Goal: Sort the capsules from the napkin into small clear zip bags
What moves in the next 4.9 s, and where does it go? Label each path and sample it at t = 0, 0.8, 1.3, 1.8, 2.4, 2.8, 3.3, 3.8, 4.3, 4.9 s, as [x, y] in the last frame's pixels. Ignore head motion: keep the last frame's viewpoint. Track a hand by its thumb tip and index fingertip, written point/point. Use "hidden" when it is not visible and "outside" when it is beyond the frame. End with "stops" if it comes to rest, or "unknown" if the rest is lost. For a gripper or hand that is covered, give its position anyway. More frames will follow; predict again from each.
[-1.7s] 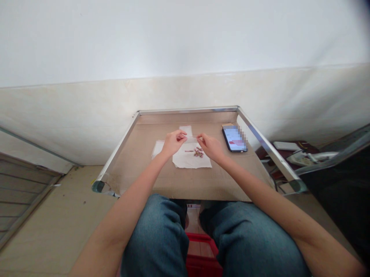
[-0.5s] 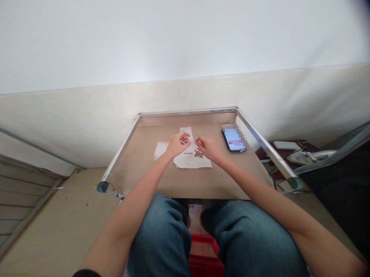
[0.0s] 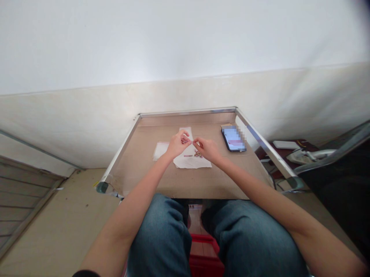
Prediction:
small clear zip bag with capsules: [188, 148] [188, 149] [188, 146] [190, 147] [189, 150] [186, 146] [164, 146] [163, 149] stops
left hand: [191, 142]/[189, 137] [192, 143]/[190, 140] [190, 142]/[190, 138] [189, 141]/[191, 134] [192, 142]/[192, 135] [184, 139]/[184, 141] [160, 141]/[161, 141] [161, 144]/[158, 138] [186, 147]/[189, 143] [186, 148]/[186, 147]

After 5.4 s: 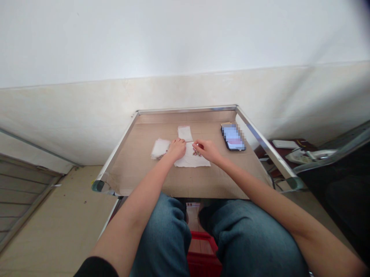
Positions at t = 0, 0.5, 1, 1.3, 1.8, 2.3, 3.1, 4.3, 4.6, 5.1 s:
small clear zip bag: [185, 134] [185, 136] [189, 140] [191, 144] [191, 146] [191, 146] [190, 149] stops
left hand: [185, 147]/[187, 145] [180, 134]/[181, 132] [182, 136]/[180, 132] [183, 140]/[184, 130] [198, 157]/[197, 138] [199, 158]/[197, 141] [196, 158]/[194, 145] [195, 160]/[195, 147] stops
right hand: [194, 145]/[195, 149] [197, 142]/[197, 142] [195, 143]/[194, 144] [195, 143]/[197, 147] [194, 144]/[197, 149] [193, 145]/[196, 150] [199, 151]/[201, 152] stops

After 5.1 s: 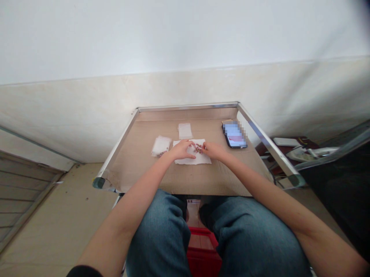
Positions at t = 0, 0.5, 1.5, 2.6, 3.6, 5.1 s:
right hand: [200, 149]/[204, 151] [201, 148]/[203, 150] [201, 152]/[204, 152] [203, 154]/[203, 154] [203, 151]/[202, 151] [196, 149]/[196, 148]

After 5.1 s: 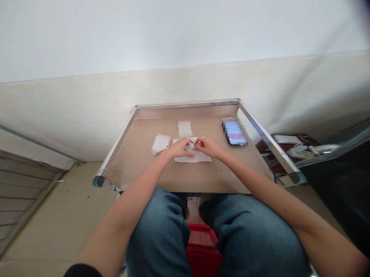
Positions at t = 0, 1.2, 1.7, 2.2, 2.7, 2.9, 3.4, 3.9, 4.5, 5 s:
small clear zip bag: [190, 148] [190, 147] [190, 148] [190, 148] [189, 143] [189, 140] [193, 136] stops
left hand: [194, 157]/[195, 145] [194, 157]/[195, 145] [194, 157]/[195, 145] [194, 157]/[195, 145] [196, 151]/[194, 140] [196, 146]/[193, 133] [189, 130]/[189, 133] stops
right hand: [195, 147]/[196, 146] [199, 151]/[200, 147] [198, 150]/[200, 147] [197, 144]/[199, 145] [192, 144]/[194, 147] [194, 142]/[194, 146] [200, 132]/[199, 125] [199, 130]/[198, 133] stops

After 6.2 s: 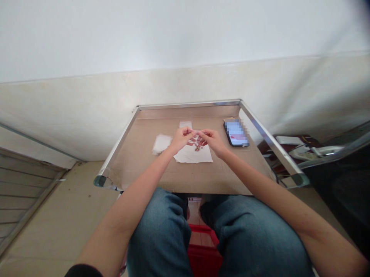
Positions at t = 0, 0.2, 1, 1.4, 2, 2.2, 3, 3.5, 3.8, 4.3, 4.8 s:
small clear zip bag: [195, 138] [195, 138] [195, 138] [196, 137] [172, 132] [166, 138] [160, 143] stops
small clear zip bag: [186, 125] [186, 125] [186, 125] [186, 125] [186, 125] [186, 125] [183, 127] [178, 122] [167, 121] [176, 128] [187, 132]
left hand: [197, 132]/[195, 134] [197, 133]/[195, 135] [195, 132]/[195, 134] [196, 132]/[196, 133] [169, 131]/[168, 134] [164, 135]/[163, 138] [156, 141]/[154, 138] [168, 133]/[166, 132] [180, 129]/[180, 129] [182, 134]/[185, 132] [197, 148]/[194, 130]
right hand: [199, 132]/[197, 136] [198, 132]/[197, 136] [200, 132]/[198, 137] [204, 127]/[200, 137] [198, 133]/[197, 130] [193, 133]/[192, 130] [189, 134]/[189, 135] [189, 128]/[189, 129] [183, 131]/[183, 131] [190, 126]/[189, 133] [192, 137]/[193, 140]

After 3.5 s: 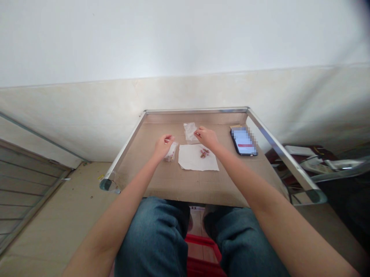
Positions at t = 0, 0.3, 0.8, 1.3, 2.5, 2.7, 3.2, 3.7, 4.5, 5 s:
small clear zip bag: [190, 131] [184, 132] [194, 140] [201, 146] [202, 147] [202, 147] [202, 148] [201, 149] stops
left hand: [174, 138]/[172, 137] [186, 135]/[186, 135] [189, 140]/[192, 138] [204, 155]/[200, 136] [203, 155]/[198, 143] [202, 155]/[198, 144] [204, 158]/[200, 145] [203, 157]/[199, 147] stops
right hand: [195, 134]/[195, 135] [190, 137]/[189, 137] [197, 132]/[195, 139] [199, 144]/[200, 146] [198, 149]/[199, 149] [197, 150]/[196, 151] [197, 152]/[195, 150] [203, 149]/[203, 149] stops

